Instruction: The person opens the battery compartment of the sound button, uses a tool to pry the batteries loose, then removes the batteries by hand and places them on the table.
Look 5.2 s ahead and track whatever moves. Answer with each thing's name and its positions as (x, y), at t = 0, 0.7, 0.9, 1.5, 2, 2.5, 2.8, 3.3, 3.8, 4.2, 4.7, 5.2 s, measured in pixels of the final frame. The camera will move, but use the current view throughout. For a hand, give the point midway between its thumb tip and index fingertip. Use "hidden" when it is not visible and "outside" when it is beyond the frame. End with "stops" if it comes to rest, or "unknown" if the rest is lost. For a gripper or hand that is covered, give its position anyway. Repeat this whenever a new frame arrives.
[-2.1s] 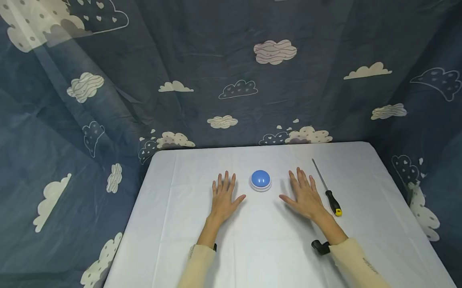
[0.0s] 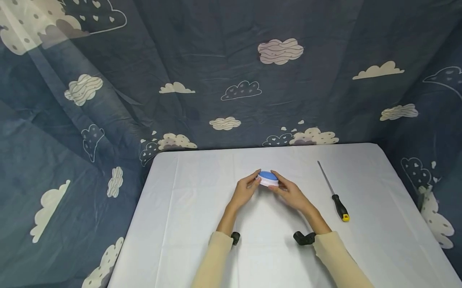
round blue and white sound button: (268, 178) (268, 185) (266, 185) (264, 185) (266, 189) (265, 188) (266, 195) (267, 186) stops
white battery cover: hidden (271, 184) (270, 184) (269, 185) (269, 191) (268, 192) (267, 199) (267, 190) (265, 189) stops
left hand: (267, 173) (265, 176) (264, 176) (261, 177) (264, 181) (263, 182) (266, 184) (267, 186) (268, 184) (271, 184) stops
right hand: (277, 178) (283, 178) (282, 178) (279, 181) (274, 188) (277, 189) (272, 194) (275, 187) stops

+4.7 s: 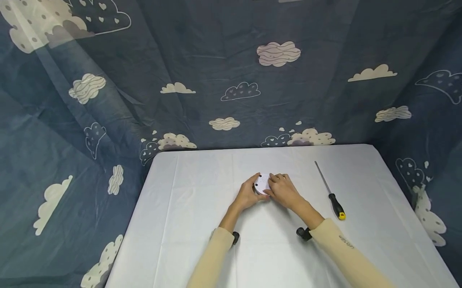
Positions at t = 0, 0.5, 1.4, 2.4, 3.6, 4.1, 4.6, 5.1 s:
white battery cover: (262, 187) (262, 187) (264, 188) (267, 188) (311, 180) (312, 177) stops
right hand: (273, 185) (273, 185) (272, 188) (276, 190) (318, 182) (319, 178) (334, 179) (343, 204)

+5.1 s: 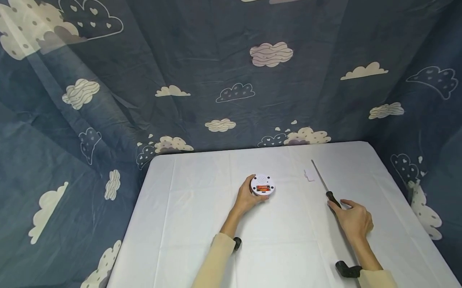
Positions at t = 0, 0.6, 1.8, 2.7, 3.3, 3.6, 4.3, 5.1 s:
screwdriver with black and yellow handle: (328, 192) (339, 188) (308, 181) (295, 178) (310, 182) (313, 188) (315, 186) (306, 181)
right hand: (340, 201) (355, 198) (327, 177) (310, 173) (328, 178) (332, 187) (333, 184) (324, 176)

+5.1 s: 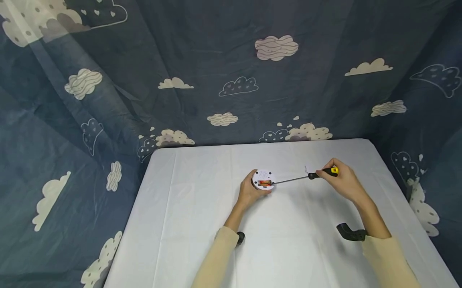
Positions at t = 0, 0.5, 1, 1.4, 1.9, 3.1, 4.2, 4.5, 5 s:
screwdriver with black and yellow handle: (308, 177) (307, 176) (301, 176) (303, 175) (312, 180) (317, 189) (347, 184) (343, 188) (335, 193)
right hand: (326, 172) (324, 170) (318, 170) (319, 169) (330, 175) (335, 189) (364, 191) (359, 197) (348, 205)

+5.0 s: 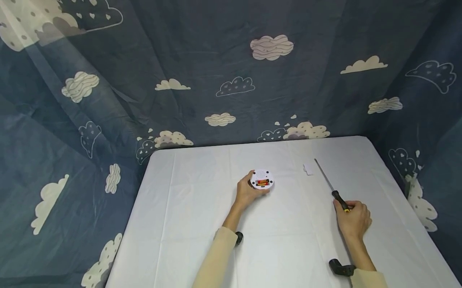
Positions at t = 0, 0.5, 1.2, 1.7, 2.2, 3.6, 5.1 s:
orange battery: (263, 181) (263, 181) (262, 181) (266, 179) (285, 171) (348, 172) (348, 172)
right hand: (347, 202) (323, 182) (272, 180) (274, 179) (294, 172) (355, 175) (273, 183)

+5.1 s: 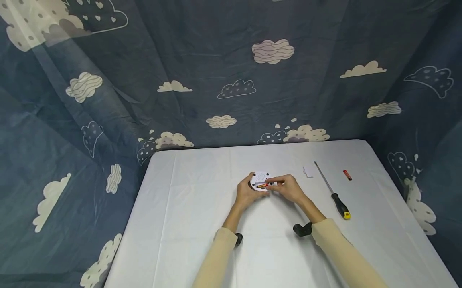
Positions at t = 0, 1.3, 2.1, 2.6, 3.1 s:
orange battery: (263, 186) (293, 171) (357, 171) (355, 173) (355, 173)
right hand: (273, 185) (303, 171) (364, 170) (361, 175) (359, 177)

